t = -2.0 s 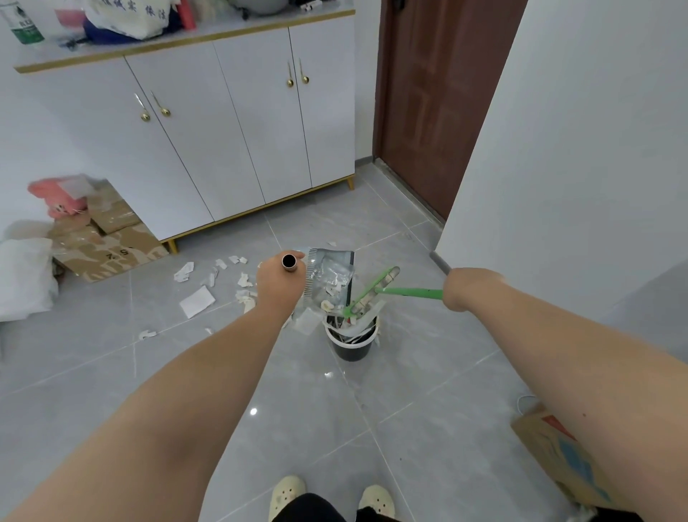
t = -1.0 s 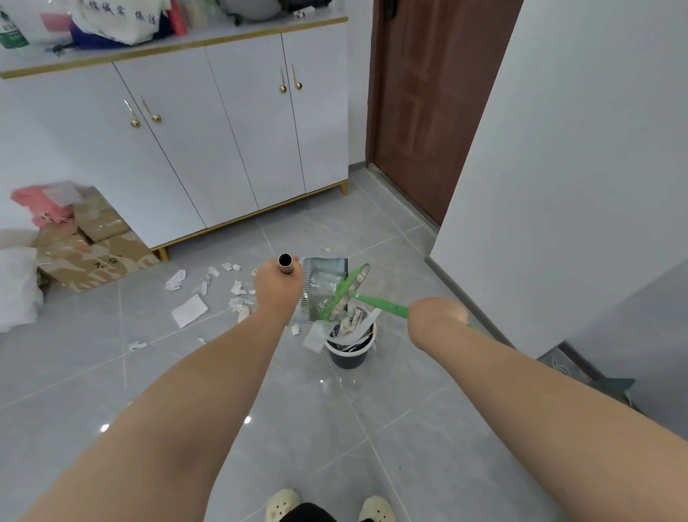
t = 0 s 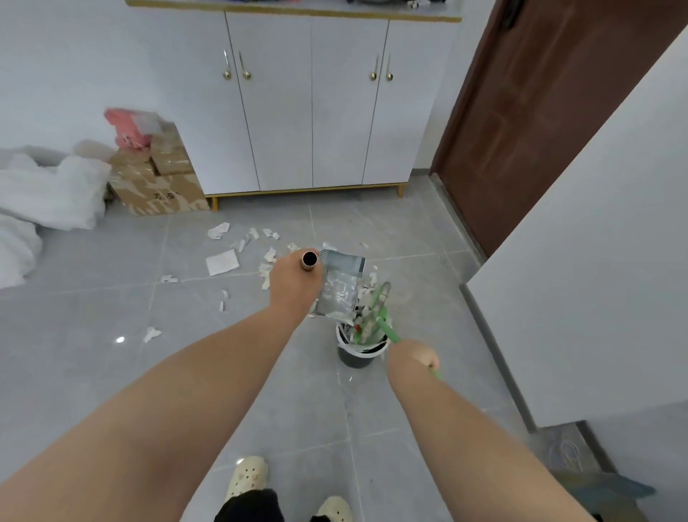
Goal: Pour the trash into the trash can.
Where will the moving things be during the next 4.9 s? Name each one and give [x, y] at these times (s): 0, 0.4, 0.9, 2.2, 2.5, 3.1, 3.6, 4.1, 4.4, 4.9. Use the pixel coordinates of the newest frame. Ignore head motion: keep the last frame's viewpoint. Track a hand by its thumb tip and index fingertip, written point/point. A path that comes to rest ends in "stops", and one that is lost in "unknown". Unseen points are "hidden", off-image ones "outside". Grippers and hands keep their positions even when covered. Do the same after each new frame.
gray long-handled dustpan: [337, 284] [337, 293] [343, 306] [355, 298] [352, 303] [345, 309] [334, 305] [335, 297] [351, 288] [384, 322]
green broom: [385, 326] [388, 332] [423, 324] [422, 319] [406, 319] [401, 332] [399, 347] [406, 335] [433, 329] [465, 346]
clear plastic wrapper: [340, 293] [340, 304] [350, 316] [359, 317] [377, 330] [373, 343] hidden hidden hidden hidden
left hand: [308, 261]/[319, 264] [311, 264]/[319, 271] [328, 246]/[327, 266] [338, 258]/[333, 275] [337, 244]/[332, 261] [338, 255]/[331, 271] [323, 245]/[318, 260] [313, 237]/[306, 252] [329, 240]/[339, 244] [345, 359]/[344, 356]
right hand: [408, 365]/[406, 358] [409, 378]/[408, 371] [474, 358]/[477, 352] [482, 376]/[475, 366] [462, 384]/[453, 370] [454, 394]/[446, 380] [435, 390]/[428, 374] [445, 373]/[441, 361] [478, 374]/[475, 360] [495, 405]/[487, 395]

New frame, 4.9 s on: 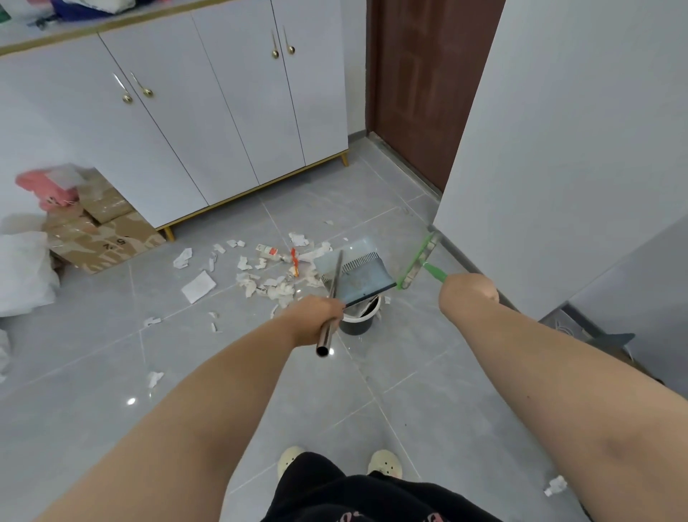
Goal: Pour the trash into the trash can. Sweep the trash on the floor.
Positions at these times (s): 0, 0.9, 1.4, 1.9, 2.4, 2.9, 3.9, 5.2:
gray long-handled dustpan: [355, 274] [348, 252] [239, 225] [101, 335] outside [2, 427] [53, 318] [17, 274]
green broom: [430, 268] [426, 264] [355, 226] [176, 276] [50, 351] [2, 395] [145, 264] [80, 234]
left hand: [331, 319]/[330, 318] [320, 286]/[317, 285] [171, 226]/[181, 220] [3, 309]/[30, 319] outside outside outside/[6, 317] outside
right hand: [469, 307]/[462, 302] [469, 302]/[464, 296] [417, 270]/[414, 254] [231, 295]/[238, 292] [92, 357]/[103, 353] [48, 384]/[58, 383] [177, 244]/[183, 246] [104, 240]/[115, 241]

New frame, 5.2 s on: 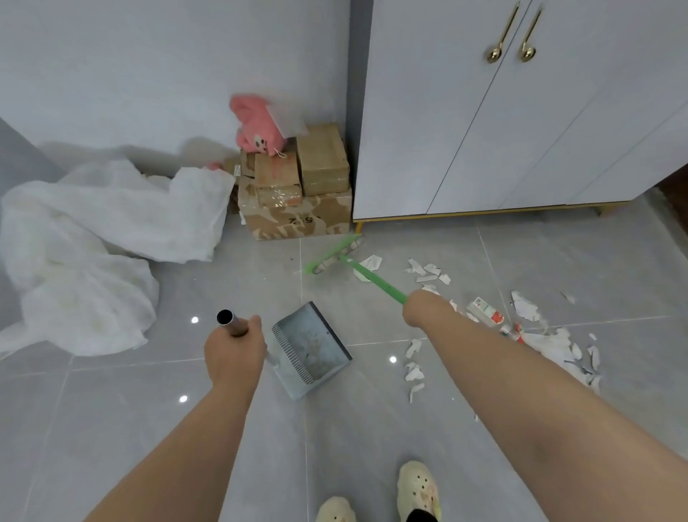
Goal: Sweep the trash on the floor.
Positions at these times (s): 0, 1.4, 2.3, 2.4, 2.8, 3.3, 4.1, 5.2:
gray long-handled dustpan: [305, 349] [416, 504] outside outside outside outside outside outside
green broom: [369, 274] [511, 480] [494, 478] [471, 448] [459, 521] outside outside outside
square white paper sheet: hidden [440, 414] [446, 425] [446, 425] [446, 425] [446, 425] [386, 497] outside
crumpled white tissue: [369, 267] [414, 406] [420, 447] [420, 447] [419, 488] outside hidden hidden
left hand: [250, 319]/[258, 336] [363, 455]/[361, 478] outside outside outside outside outside outside
right hand: [416, 311]/[417, 308] outside outside outside outside outside outside outside

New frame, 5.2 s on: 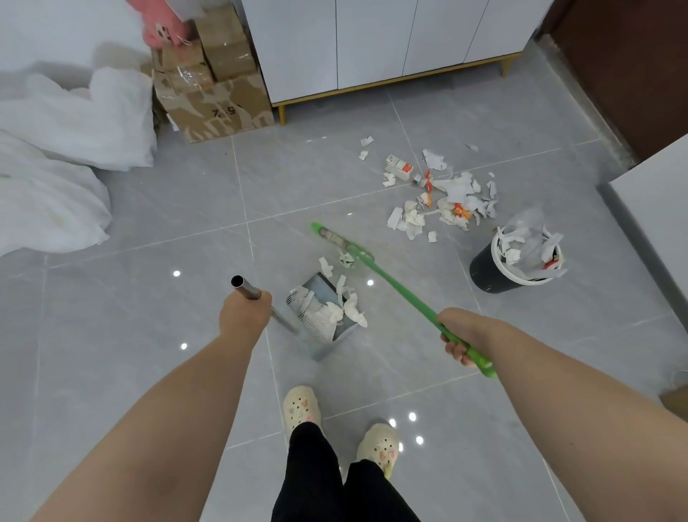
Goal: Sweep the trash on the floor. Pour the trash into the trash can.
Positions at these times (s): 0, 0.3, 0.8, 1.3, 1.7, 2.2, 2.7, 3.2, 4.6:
gray long-handled dustpan: [318, 316] [313, 314] [315, 322] [311, 338] [305, 345] [303, 353] [372, 360] [673, 248] outside
green broom: [392, 281] [368, 271] [366, 308] [364, 338] [341, 345] [369, 333] [505, 276] outside outside
square white paper sheet: [323, 321] [318, 321] [321, 323] [316, 330] [322, 332] [321, 325] [358, 291] [477, 232] [549, 246]
left hand: [260, 297]/[259, 309] [250, 307]/[253, 320] [247, 307]/[249, 315] [245, 319]/[250, 325] [247, 308]/[250, 328] [227, 328]/[234, 333] [282, 221]/[289, 265] [594, 178]/[588, 194] outside
right hand: [443, 328]/[445, 336] [405, 300]/[407, 308] [415, 317]/[431, 330] [394, 372]/[395, 384] [382, 370]/[388, 388] [413, 376]/[413, 394] [546, 367]/[542, 375] outside outside

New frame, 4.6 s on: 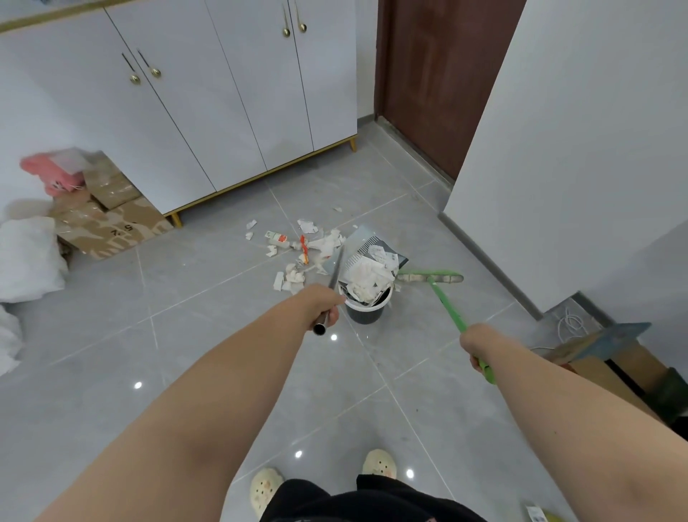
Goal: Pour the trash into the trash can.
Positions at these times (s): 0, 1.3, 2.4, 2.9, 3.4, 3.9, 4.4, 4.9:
gray long-handled dustpan: [365, 256] [340, 234] [360, 267] [350, 257] [342, 240] [360, 255] [368, 236] [328, 224]
green broom: [444, 299] [427, 291] [420, 303] [422, 300] [421, 300] [449, 296] [448, 301] [410, 289]
left hand: [342, 303]/[335, 307] [298, 290]/[296, 289] [331, 312]/[333, 310] [325, 318]/[326, 319] [307, 301]/[308, 303] [332, 333]/[334, 334] [308, 326]/[313, 324] [298, 296]/[297, 294]
right hand: [468, 344]/[464, 341] [476, 333]/[472, 332] [474, 343]/[473, 340] [465, 339]/[468, 347] [486, 329]/[486, 346] [498, 338]/[501, 345] [495, 348]/[497, 355] [458, 332]/[459, 333]

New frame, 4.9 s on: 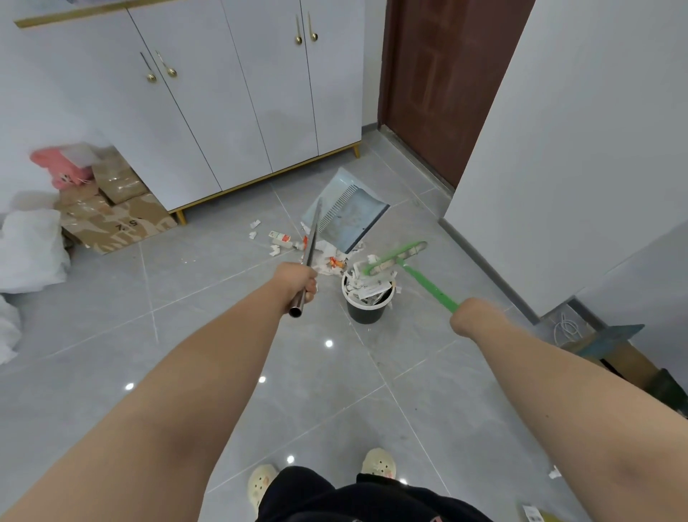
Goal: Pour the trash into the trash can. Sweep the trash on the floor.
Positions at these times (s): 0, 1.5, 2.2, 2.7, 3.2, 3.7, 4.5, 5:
gray long-handled dustpan: [344, 212] [310, 268] [248, 308] [134, 371] [106, 347] [181, 272] [188, 240] [188, 246]
green broom: [419, 278] [385, 271] [315, 233] [187, 275] [151, 301] [233, 246] [220, 203] [236, 247]
left hand: [312, 280]/[312, 277] [291, 283]/[291, 275] [224, 292]/[235, 289] [127, 306]/[139, 303] [115, 313]/[94, 332] [153, 257]/[162, 256] [170, 225]/[166, 227] [166, 238]/[167, 244]
right hand: [465, 318]/[465, 320] [429, 304]/[425, 299] [369, 273]/[369, 264] [229, 301]/[237, 297] [185, 317]/[192, 317] [267, 253]/[272, 254] [238, 212]/[245, 214] [260, 269]/[267, 274]

